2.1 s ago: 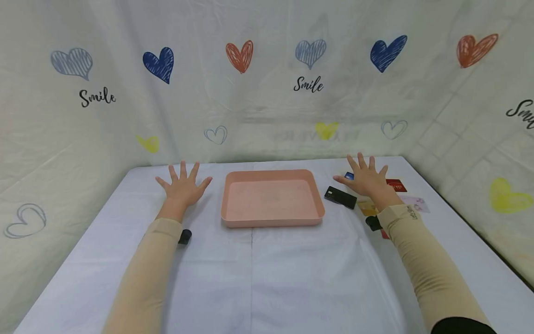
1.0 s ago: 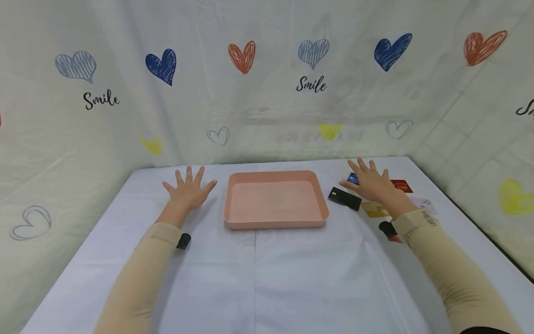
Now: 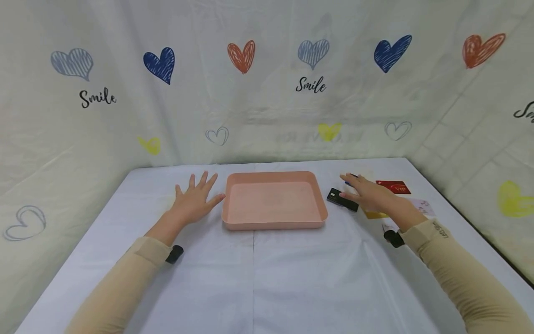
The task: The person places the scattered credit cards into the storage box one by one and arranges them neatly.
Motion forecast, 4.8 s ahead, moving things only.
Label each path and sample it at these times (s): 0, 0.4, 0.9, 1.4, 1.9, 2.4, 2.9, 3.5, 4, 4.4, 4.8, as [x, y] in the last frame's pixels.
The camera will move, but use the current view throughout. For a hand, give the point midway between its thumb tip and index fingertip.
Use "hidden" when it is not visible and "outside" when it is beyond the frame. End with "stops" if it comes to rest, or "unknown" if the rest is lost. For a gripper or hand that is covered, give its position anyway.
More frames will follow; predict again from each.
black credit card: [342, 199] [342, 199] [342, 199] [343, 199] [343, 198] [342, 198] [343, 198] [342, 199] [344, 195] [345, 188] [341, 183]
right hand: [349, 187] [348, 193] [348, 195] [351, 200] [353, 201] [354, 202] [353, 202] [353, 203] [355, 199] [357, 192] [353, 186]

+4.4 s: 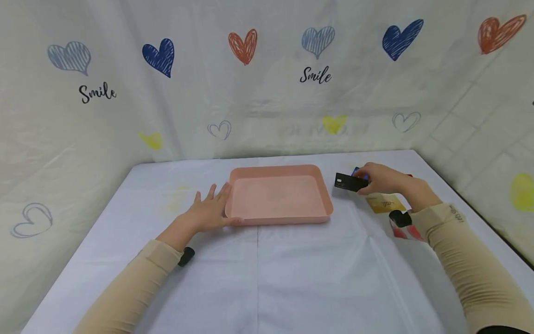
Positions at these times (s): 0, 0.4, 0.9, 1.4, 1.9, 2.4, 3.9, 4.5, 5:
black credit card: [351, 183] [347, 177] [337, 177] [318, 179] [303, 180] [286, 180] [260, 183] [251, 186] [251, 187]
right hand: [364, 186] [360, 181] [349, 181] [330, 182] [316, 182] [299, 182] [272, 185] [263, 186] [263, 188]

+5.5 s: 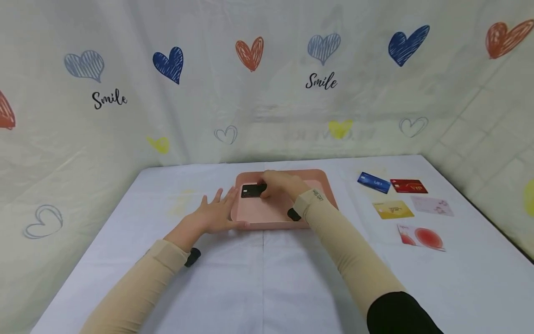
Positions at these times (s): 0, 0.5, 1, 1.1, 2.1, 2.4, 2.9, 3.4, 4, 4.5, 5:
right hand: [267, 193] [268, 193] [268, 193] [268, 192] [284, 183] [293, 180] [311, 173] [330, 166] [351, 167] [367, 169] [377, 176]

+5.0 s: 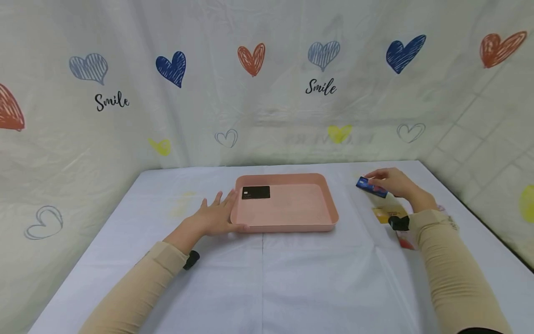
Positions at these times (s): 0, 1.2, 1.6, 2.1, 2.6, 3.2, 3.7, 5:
blue VIP card: [371, 187] hidden [371, 186] [372, 186] [372, 185] [372, 185] [371, 185] [354, 173]

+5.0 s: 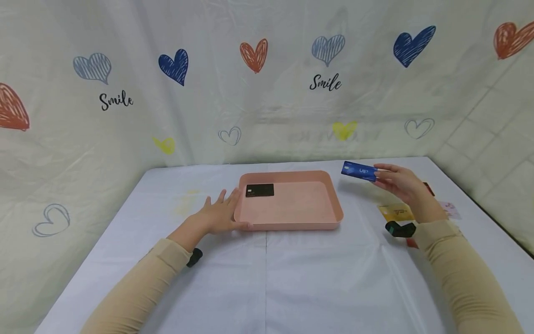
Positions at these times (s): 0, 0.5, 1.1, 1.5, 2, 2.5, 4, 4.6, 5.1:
blue VIP card: [359, 171] [354, 171] [334, 176] [324, 180] [311, 185] [300, 188] [266, 201] [259, 200] [259, 202]
right hand: [381, 169] [374, 169] [356, 172] [346, 174] [333, 179] [320, 183] [286, 194] [279, 194] [277, 195]

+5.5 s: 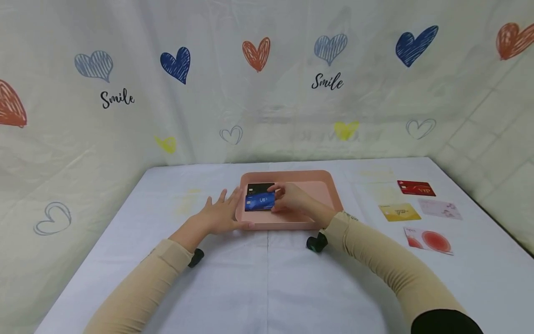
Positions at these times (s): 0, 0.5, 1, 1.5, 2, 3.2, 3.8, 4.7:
right hand: [276, 200] [278, 201] [278, 204] [278, 205] [278, 204] [278, 203] [280, 200] [313, 193]

